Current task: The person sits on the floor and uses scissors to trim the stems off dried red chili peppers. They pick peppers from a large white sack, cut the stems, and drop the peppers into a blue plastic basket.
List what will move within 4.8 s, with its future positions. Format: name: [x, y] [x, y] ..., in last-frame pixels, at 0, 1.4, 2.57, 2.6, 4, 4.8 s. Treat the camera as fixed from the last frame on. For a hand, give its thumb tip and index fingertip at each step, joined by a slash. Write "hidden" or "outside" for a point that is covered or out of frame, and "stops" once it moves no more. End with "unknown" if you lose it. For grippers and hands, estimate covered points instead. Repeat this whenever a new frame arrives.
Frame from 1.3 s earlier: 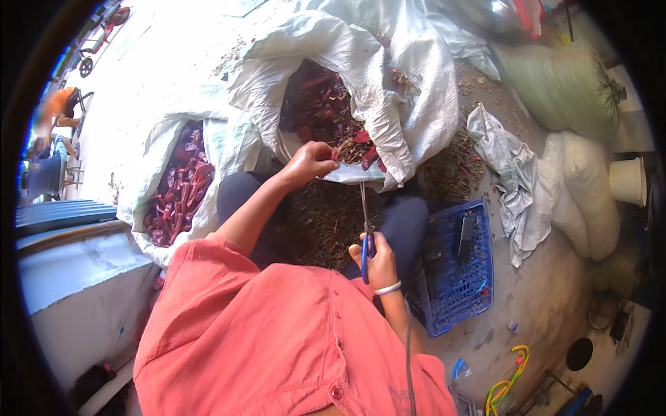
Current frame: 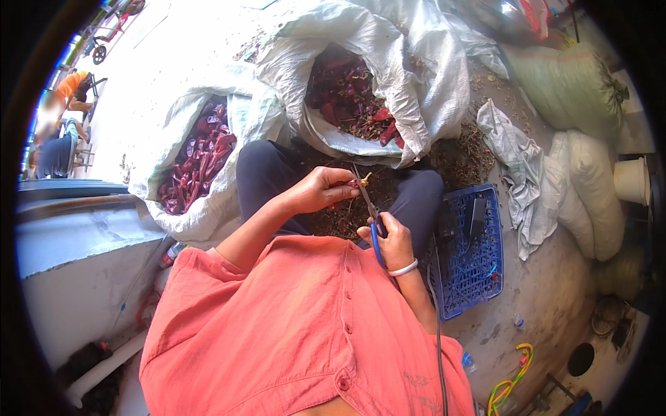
blue-handled scissors: [374, 216] [364, 196] [385, 182] [383, 182] [365, 214] [367, 212]
dried red chili pepper: hidden hidden [351, 126] [351, 131] [342, 183] hidden
left hand: [357, 193]/[358, 193] [207, 151]/[202, 134] [359, 137]/[355, 132] [359, 144]/[356, 139] [347, 192]/[346, 198] [200, 160]/[190, 150]
right hand: [358, 229]/[376, 223] [350, 209]/[359, 210] [366, 200]/[386, 194] [365, 199]/[387, 191] [353, 231]/[365, 223] [353, 226]/[362, 227]

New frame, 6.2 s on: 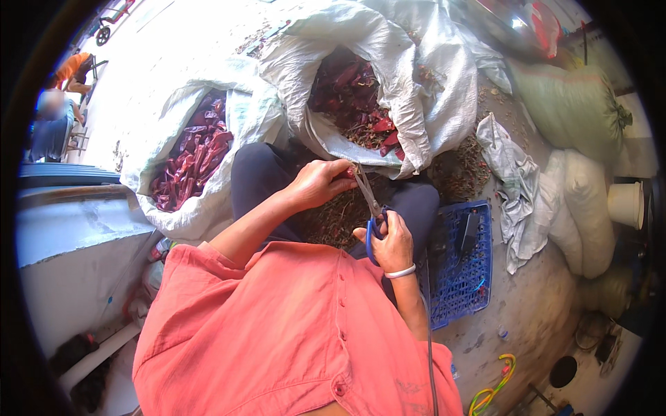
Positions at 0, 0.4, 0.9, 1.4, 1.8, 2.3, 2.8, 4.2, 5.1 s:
blue-handled scissors: [375, 214] [366, 227] [372, 224] [365, 225] [372, 222] [380, 216] [392, 184] [381, 194] [371, 241]
dried red chili pepper: [349, 173] [346, 180] [348, 187] [337, 185] [348, 146] [373, 125] [327, 131] [332, 174] [327, 185]
bunch of dried red chili peppers: hidden hidden hidden hidden hidden [379, 132] [349, 134] [352, 185] [351, 188]
left hand: [354, 185]/[349, 175] [351, 191]/[352, 188] [354, 198]/[355, 196] [342, 195]/[342, 192] [360, 151]/[351, 148] [377, 130]/[374, 118] [343, 136]/[342, 136] [356, 177]/[360, 169] [355, 193]/[358, 184]
right hand: [356, 229]/[383, 218] [372, 236]/[358, 250] [354, 242]/[372, 225] [350, 237]/[372, 244] [357, 238]/[363, 231] [368, 230]/[369, 226] [367, 194]/[379, 193] [361, 204]/[374, 200] [393, 247]/[358, 270]

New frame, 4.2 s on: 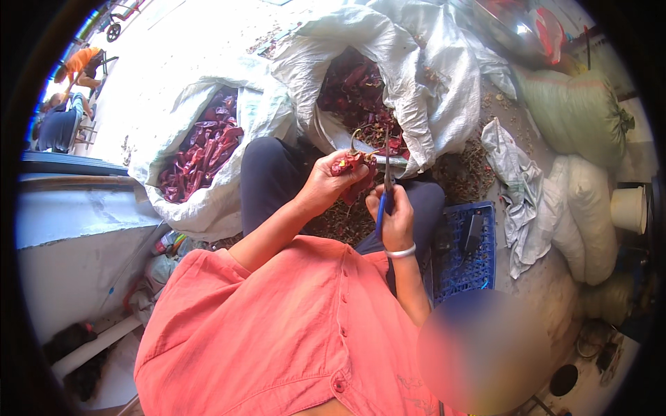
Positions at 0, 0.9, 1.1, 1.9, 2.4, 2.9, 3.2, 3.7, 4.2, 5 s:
blue-handled scissors: [387, 187] [376, 231] [381, 225] [375, 233] [373, 229] [369, 233] [371, 241] [369, 242] [377, 235] [387, 233]
dried red chili pepper: [340, 166] [336, 175] [332, 174] [329, 174] [329, 174] [330, 184] stops
bunch of dried red chili peppers: [359, 177] [359, 178] [354, 178] [355, 184] [349, 189] [349, 196] [350, 202] [349, 201] [350, 200] [343, 207]
left hand: [363, 169]/[367, 162] [362, 182]/[365, 175] [358, 183]/[361, 173] [356, 185]/[358, 176] [352, 191]/[355, 184] [352, 199]/[354, 192] [354, 205]/[357, 199] [354, 205]/[356, 200] [355, 205]/[355, 199] [352, 194]/[352, 195]
right hand: [368, 197]/[380, 193] [399, 237]/[363, 260] [364, 241]/[372, 230] [399, 240]/[356, 258] [365, 245]/[371, 232] [361, 245]/[369, 241] [357, 252]/[362, 251] [354, 253]/[360, 247] [360, 248]/[372, 243] [371, 250]/[395, 238]

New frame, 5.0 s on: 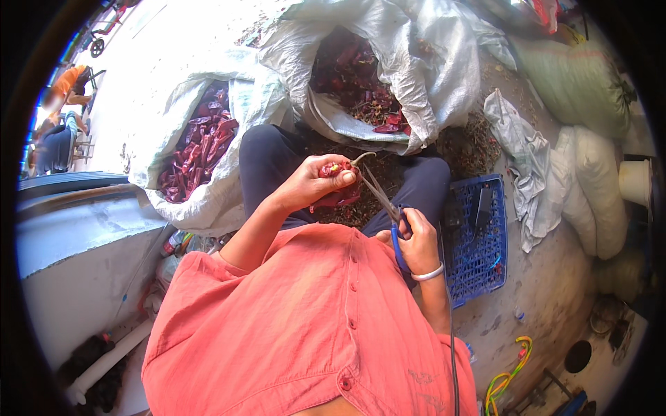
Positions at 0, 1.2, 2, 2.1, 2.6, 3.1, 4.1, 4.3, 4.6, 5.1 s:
blue-handled scissors: [393, 213] [372, 215] [382, 203] [385, 205] [391, 196] [410, 171] [423, 177] [425, 173] [414, 171] [408, 168]
small bunch of dried red chili peppers: hidden hidden hidden hidden [352, 111] [362, 157] [365, 182] [365, 184] [361, 190] [357, 194]
left hand: [354, 175]/[353, 176] [353, 189]/[351, 189] [346, 127]/[346, 119] [381, 133]/[383, 120] [357, 103]/[354, 98] [358, 146]/[369, 143] [380, 191]/[381, 190] [377, 192]/[375, 196] [370, 200]/[371, 202] [362, 202]/[364, 204]
right hand: [378, 232]/[402, 218] [364, 228]/[371, 229] [374, 212]/[373, 219] [377, 212]/[375, 219] [381, 202]/[379, 206] [386, 171]/[390, 175] [391, 186]/[395, 184] [394, 186]/[395, 182] [391, 190]/[392, 184] [383, 189]/[386, 183]

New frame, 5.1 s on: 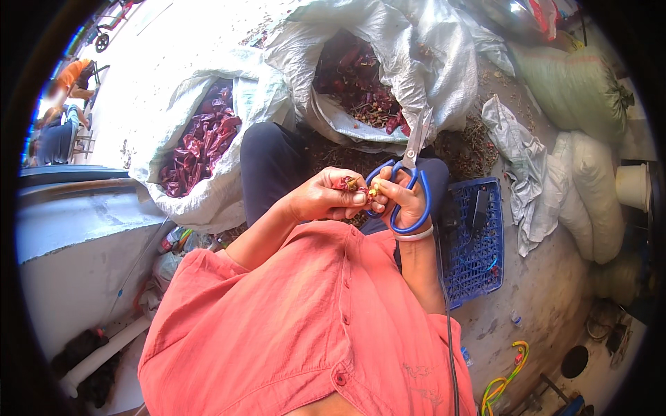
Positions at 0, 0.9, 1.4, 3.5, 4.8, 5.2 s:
blue-handled scissors: [407, 163] [385, 206] [380, 205] [386, 171] [432, 141] [391, 169]
small bunch of dried red chili peppers: [357, 188] [342, 178] [356, 179] hidden hidden hidden
dried red chili pepper: hidden hidden hidden hidden [343, 87] [354, 112]
left hand: [362, 195]/[363, 197] [358, 190]/[359, 192] [350, 166]/[358, 179] [211, 125]/[199, 119] [344, 92]/[342, 93] [353, 119]/[357, 118]
right hand: [383, 183]/[386, 178] [370, 221]/[390, 210] [362, 223]/[373, 216] [384, 172]/[374, 185] [434, 144]/[414, 148] [393, 174]/[376, 180]

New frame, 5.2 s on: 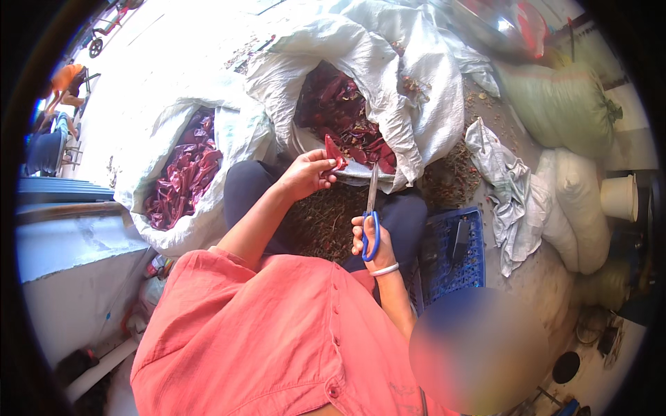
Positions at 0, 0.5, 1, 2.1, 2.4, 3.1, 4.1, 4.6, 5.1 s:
blue-handled scissors: [370, 211] [369, 213] [373, 215] [358, 227] [357, 230] [347, 242] [349, 238] [337, 243] [357, 229]
dried red chili pepper: hidden hidden [328, 142] [327, 183] [326, 188] [336, 189] [325, 205] [311, 217] hidden
left hand: [333, 160]/[338, 158] [191, 148]/[202, 145] [330, 130]/[326, 137] [331, 190]/[331, 181] [334, 194]/[334, 189] [334, 184]/[350, 186] [331, 213]/[330, 208] [313, 217]/[314, 217] [232, 159]/[227, 146]
right hand: [372, 217]/[355, 222] [360, 219]/[352, 222] [364, 222]/[357, 224] [344, 246]/[368, 236] [346, 249]/[368, 248] [361, 254]/[333, 263] [330, 259]/[355, 242] [328, 256]/[344, 258] [346, 241]/[349, 245]

